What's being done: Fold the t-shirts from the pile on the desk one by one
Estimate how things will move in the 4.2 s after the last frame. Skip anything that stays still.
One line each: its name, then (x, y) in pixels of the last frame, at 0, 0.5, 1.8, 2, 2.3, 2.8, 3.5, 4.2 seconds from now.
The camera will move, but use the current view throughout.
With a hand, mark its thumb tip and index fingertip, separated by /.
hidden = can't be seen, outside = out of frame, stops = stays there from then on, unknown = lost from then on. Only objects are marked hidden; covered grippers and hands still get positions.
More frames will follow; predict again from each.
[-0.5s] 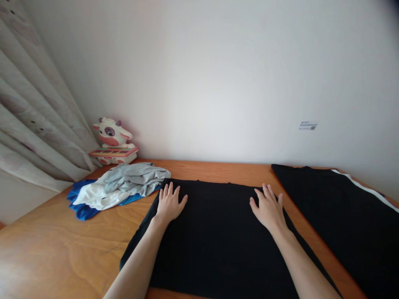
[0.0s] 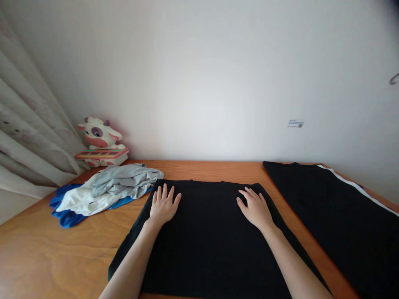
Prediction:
black t-shirt: (209, 235) (210, 237) (290, 227) (378, 236) outside outside outside (265, 170)
left hand: (178, 197)/(174, 188) (167, 190)/(164, 187) (230, 162)/(230, 163) (282, 126)/(279, 125) outside/(398, 208) outside (233, 238)/(236, 238) (190, 219)/(195, 216)
right hand: (239, 198)/(239, 191) (251, 196)/(254, 192) (398, 294)/(369, 284) outside outside outside (354, 247)/(342, 232) (220, 211)/(221, 214)

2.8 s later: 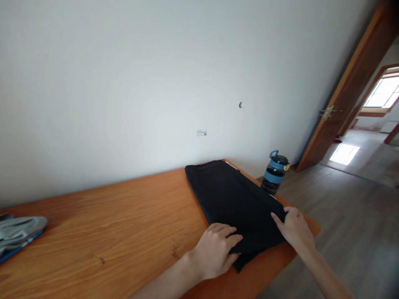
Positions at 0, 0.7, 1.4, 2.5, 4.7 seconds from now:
black t-shirt: (237, 206) (233, 215) (159, 203) stops
gray t-shirt: (20, 230) (20, 230) (20, 230) (20, 230) outside
left hand: (240, 259)/(244, 239) (121, 273)/(130, 268) (68, 278)/(78, 270) (85, 274)/(92, 262) outside
right hand: (277, 209)/(286, 209) (221, 222)/(220, 213) (123, 242)/(130, 244) (125, 249)/(135, 252) (114, 253)/(127, 259)

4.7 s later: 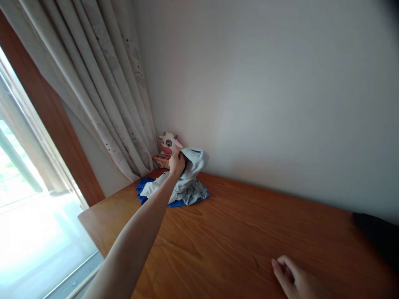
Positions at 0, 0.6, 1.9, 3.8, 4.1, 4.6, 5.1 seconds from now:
gray t-shirt: (190, 176) (268, 253) (305, 265) (282, 252) (277, 251) (282, 257) (281, 255)
left hand: (182, 154)/(186, 152) (254, 236)/(261, 233) (244, 248)/(243, 235) (228, 218)/(222, 206) (236, 233)/(234, 232) (212, 197)/(213, 201) (219, 210)/(214, 204)
right hand: (273, 261)/(280, 277) (309, 259)/(302, 240) outside (317, 249)/(335, 244) (306, 258)/(314, 245) unknown

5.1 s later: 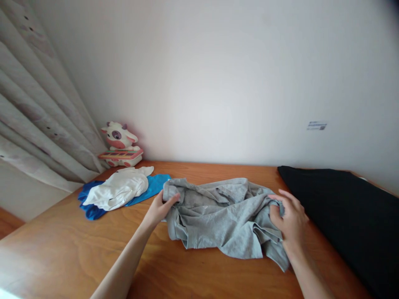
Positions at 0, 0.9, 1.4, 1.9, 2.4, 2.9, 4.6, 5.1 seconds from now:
gray t-shirt: (226, 216) (236, 213) (236, 217) (241, 217) (249, 213) (246, 218) (208, 226) (214, 221)
left hand: (176, 195)/(171, 191) (208, 241)/(213, 244) (188, 224)/(197, 203) (175, 196)/(180, 194) (206, 245)/(212, 222) (218, 250)/(213, 213) (181, 192)/(182, 190) (169, 199)/(172, 193)
right hand: (272, 201)/(267, 197) (222, 228)/(221, 202) (266, 196)/(262, 195) (285, 199)/(285, 195) (225, 227)/(213, 215) (256, 203)/(255, 194) (254, 192)/(255, 178) (257, 200)/(261, 195)

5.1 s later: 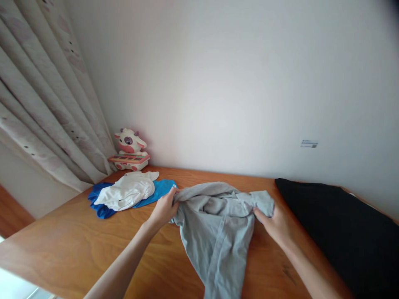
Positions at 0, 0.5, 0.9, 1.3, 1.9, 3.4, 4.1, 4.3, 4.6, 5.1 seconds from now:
gray t-shirt: (218, 223) (226, 226) (224, 226) (225, 247) (229, 252) (218, 214) stops
left hand: (178, 201)/(181, 195) (175, 224)/(168, 223) (198, 208)/(193, 202) (195, 220)/(191, 222) (189, 226)/(187, 223) (202, 171)/(200, 162) (202, 211)/(205, 205) (204, 217)/(202, 215) (207, 256)/(211, 226) (198, 244)/(208, 240)

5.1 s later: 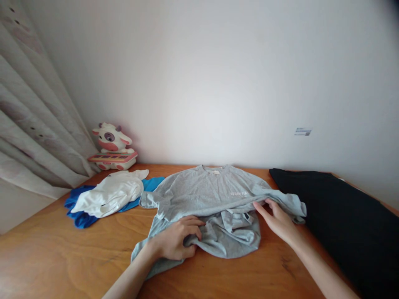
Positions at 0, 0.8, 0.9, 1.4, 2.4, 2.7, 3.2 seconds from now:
gray t-shirt: (212, 210) (211, 211) (212, 211) (211, 212) (213, 226) stops
left hand: (191, 249)/(202, 244) (178, 202)/(178, 195) (180, 206)/(182, 203) (200, 260)/(204, 226) (194, 232)/(196, 216) (190, 249)/(198, 216) (190, 248)/(198, 216)
right hand: (256, 201)/(260, 202) (252, 219)/(254, 215) (245, 228)/(247, 217) (267, 225)/(266, 230) (278, 201)/(288, 199) (280, 194)/(285, 205) (267, 191)/(268, 191)

